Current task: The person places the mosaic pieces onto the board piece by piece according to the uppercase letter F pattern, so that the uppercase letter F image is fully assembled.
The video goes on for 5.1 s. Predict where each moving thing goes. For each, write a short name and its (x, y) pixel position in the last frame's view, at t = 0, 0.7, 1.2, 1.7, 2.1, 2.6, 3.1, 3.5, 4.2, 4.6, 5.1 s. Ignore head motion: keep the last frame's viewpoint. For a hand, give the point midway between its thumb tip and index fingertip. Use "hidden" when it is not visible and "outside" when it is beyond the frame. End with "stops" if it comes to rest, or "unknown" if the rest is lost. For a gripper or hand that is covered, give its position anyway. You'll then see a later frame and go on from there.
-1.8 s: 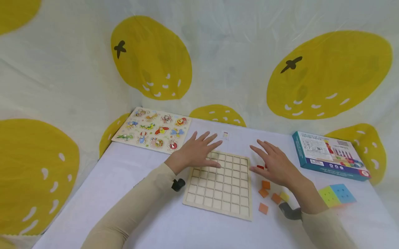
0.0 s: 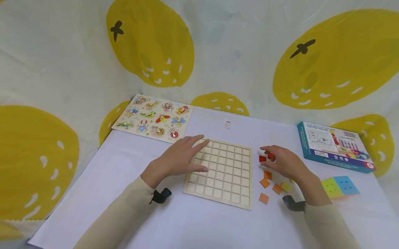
red square tile: (262, 159) (262, 159) (262, 159) (264, 155) (264, 152) (256, 150) (237, 149) (220, 149) (215, 150) stops
left hand: (212, 155) (203, 172) (200, 176) unknown
right hand: (265, 159) (266, 161) (266, 162) (268, 158) (268, 154) (260, 152) (240, 150) (225, 150) (220, 153) stops

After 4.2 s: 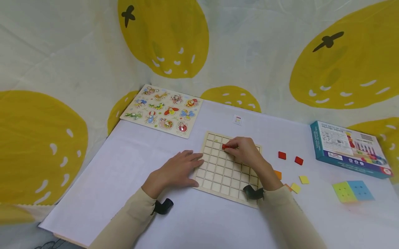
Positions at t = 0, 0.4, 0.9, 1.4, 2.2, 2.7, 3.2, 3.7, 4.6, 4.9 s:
red square tile: (282, 156) (282, 156) (282, 156) (282, 156) (282, 156) (282, 156) (282, 156) (282, 156) (285, 150) (286, 144)
right hand: (229, 150) (228, 149) (229, 148) (228, 149) (229, 148) (229, 148) (258, 149) (285, 154) (287, 153) (289, 146)

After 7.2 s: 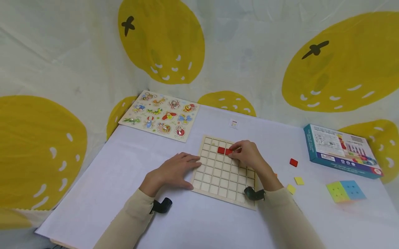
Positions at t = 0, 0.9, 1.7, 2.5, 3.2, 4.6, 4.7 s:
red square tile: (294, 163) (294, 163) (294, 163) (295, 163) (286, 152) (237, 154) (237, 154)
right hand: (234, 153) (241, 151) (297, 165) (298, 167) (290, 153) (241, 155) (240, 155)

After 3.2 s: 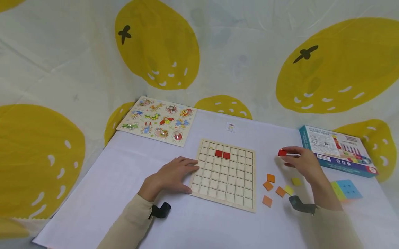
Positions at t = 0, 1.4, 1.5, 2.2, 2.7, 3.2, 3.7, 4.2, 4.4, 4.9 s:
red square tile: (282, 153) (234, 156) stops
right hand: (287, 154) (238, 157) (238, 157) (239, 157) (238, 157) (258, 154) (277, 171) (276, 178) stops

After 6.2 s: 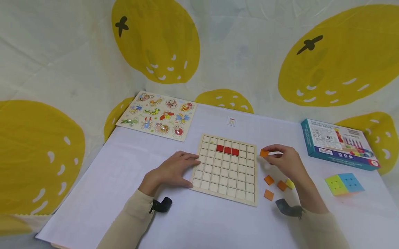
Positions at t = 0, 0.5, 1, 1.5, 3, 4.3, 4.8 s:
orange square tile: (264, 154) (245, 154) (225, 156) (219, 155) stops
right hand: (268, 154) (247, 155) (230, 157) (224, 157) (224, 158) (276, 174) (273, 181)

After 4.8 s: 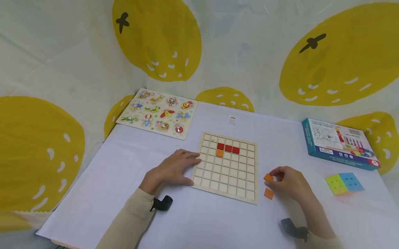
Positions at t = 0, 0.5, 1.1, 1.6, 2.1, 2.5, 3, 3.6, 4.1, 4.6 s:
orange square tile: (269, 178) (271, 170) (265, 163) (244, 162) (225, 161) (219, 160) stops
right hand: (273, 180) (275, 172) (271, 164) (249, 163) (230, 162) (224, 162) (224, 163) (223, 163) (224, 163) (241, 163)

